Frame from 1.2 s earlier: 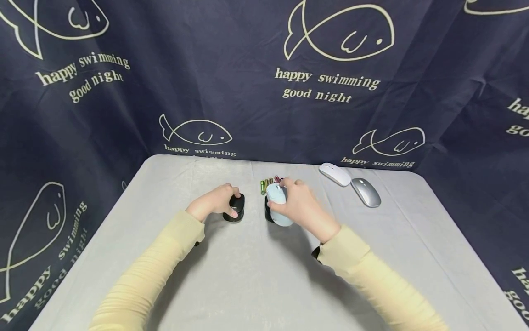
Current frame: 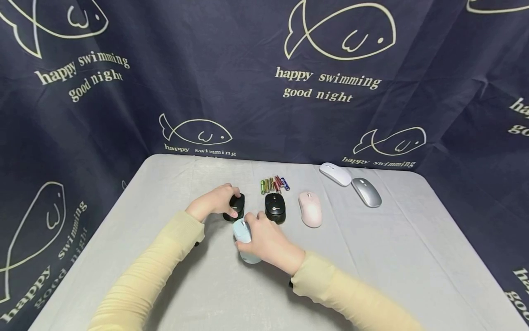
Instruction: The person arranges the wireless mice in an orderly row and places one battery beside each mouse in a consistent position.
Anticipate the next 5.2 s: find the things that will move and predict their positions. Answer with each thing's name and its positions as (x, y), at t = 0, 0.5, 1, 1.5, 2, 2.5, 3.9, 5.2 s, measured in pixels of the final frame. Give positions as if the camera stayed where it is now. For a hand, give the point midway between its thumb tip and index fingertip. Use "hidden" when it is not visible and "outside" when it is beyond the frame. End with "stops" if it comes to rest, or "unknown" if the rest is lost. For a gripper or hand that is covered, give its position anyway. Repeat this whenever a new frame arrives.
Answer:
light blue wireless mouse: (246, 241) (241, 249) (241, 250) (243, 249) (245, 251) (244, 252) (239, 252) (224, 251)
right hand: (246, 234) (240, 242) (239, 244) (240, 247) (245, 255) (244, 257) (238, 256) (222, 255)

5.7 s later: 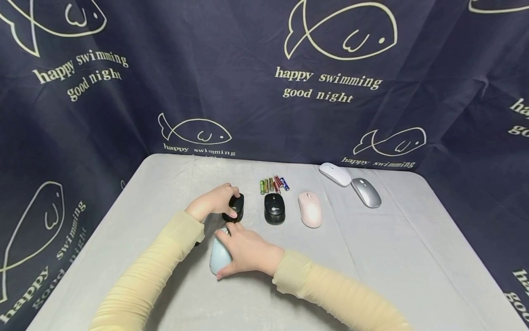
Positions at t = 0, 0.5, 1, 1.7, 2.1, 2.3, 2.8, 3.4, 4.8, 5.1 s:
right hand: (221, 256) (223, 255) (231, 246) (251, 228) (266, 217) (274, 213) (289, 202) (306, 196) (344, 185) (351, 185)

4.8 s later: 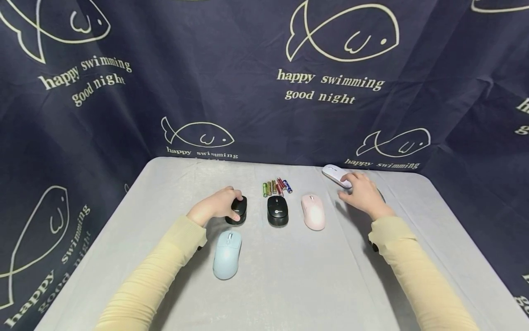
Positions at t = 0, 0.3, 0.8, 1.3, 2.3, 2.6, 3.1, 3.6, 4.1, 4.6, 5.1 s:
silver wireless mouse: (370, 195) (370, 195) (368, 194) (367, 193) (368, 193) (369, 192) (363, 190) (354, 189) (348, 191) (337, 197) (323, 206)
right hand: (347, 187) (354, 186) (362, 186) (366, 186) (368, 183) (367, 182) (361, 180) (353, 178) (347, 178) (335, 184) (319, 193)

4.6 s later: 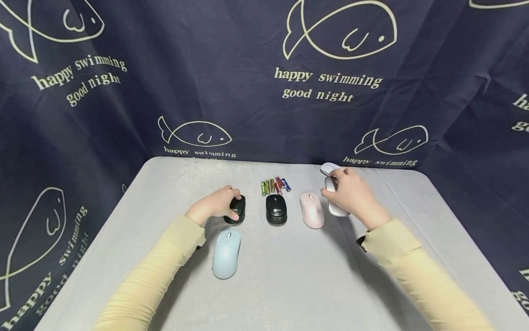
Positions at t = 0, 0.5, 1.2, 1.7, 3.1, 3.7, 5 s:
silver wireless mouse: (335, 197) (321, 205) (303, 221) (293, 232) (279, 255) stops
right hand: (333, 183) (317, 192) (299, 210) (289, 219) (272, 244) stops

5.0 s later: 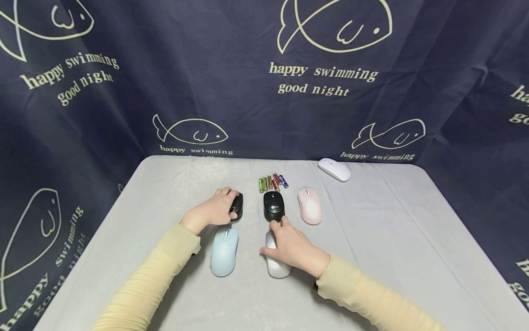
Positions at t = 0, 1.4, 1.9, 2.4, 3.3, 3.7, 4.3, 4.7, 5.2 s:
right hand: (271, 242) (333, 172) (347, 170) (351, 167) (343, 168) stops

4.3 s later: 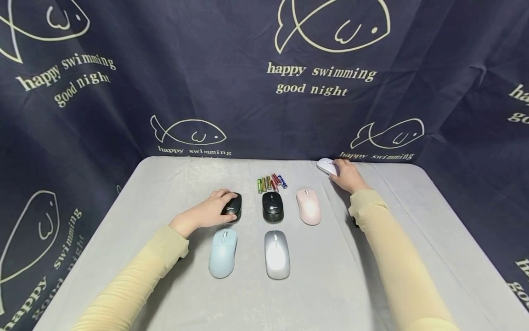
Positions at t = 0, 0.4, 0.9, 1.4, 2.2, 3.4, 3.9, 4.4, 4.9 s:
white wireless mouse: (332, 169) (332, 169) (332, 169) (331, 169) (336, 164) (342, 156) (342, 161) (340, 168) (340, 178)
right hand: (338, 169) (338, 169) (339, 169) (338, 169) (343, 164) (350, 158) (351, 163) (348, 171) (349, 182)

